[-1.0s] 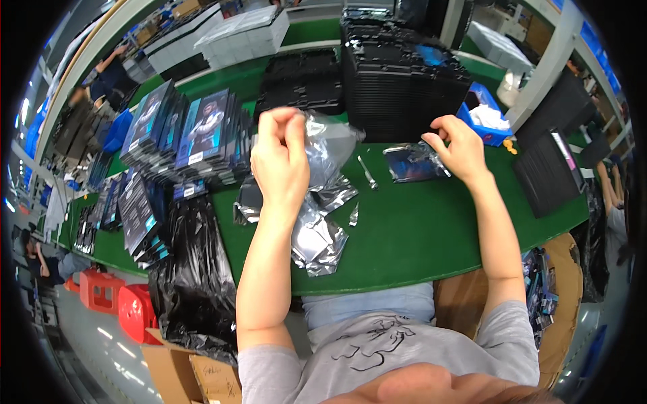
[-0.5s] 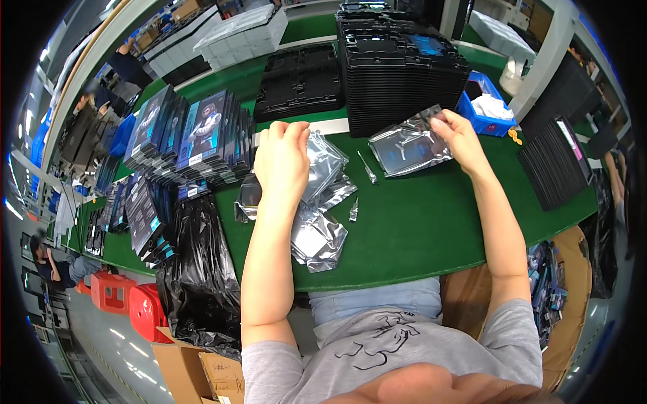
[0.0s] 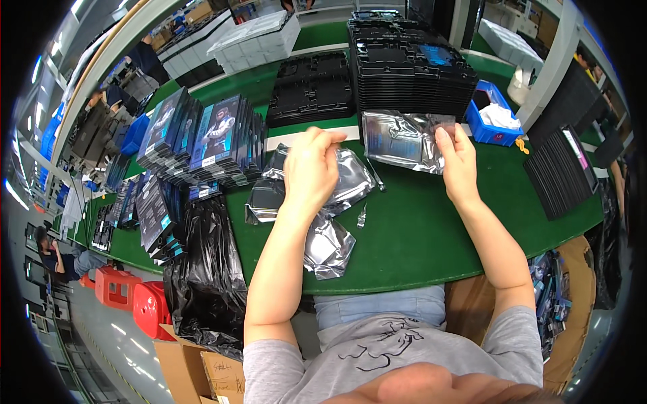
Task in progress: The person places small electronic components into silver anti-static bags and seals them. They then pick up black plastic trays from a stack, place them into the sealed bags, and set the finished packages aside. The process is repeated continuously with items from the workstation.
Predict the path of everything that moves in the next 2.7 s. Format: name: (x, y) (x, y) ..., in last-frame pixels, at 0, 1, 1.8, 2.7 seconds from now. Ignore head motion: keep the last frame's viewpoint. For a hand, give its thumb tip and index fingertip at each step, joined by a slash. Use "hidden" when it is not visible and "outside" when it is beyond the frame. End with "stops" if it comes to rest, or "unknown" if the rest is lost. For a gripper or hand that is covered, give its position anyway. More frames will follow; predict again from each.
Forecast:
silver anti-static bag with component: (406, 141) (380, 218) (374, 217) (351, 179)
left hand: (339, 146)/(344, 136) (389, 198)/(389, 194) (388, 179)/(386, 185) (348, 148)/(338, 147)
right hand: (434, 132)/(428, 133) (401, 193)/(407, 194) (396, 205)/(415, 209) (392, 197)/(405, 189)

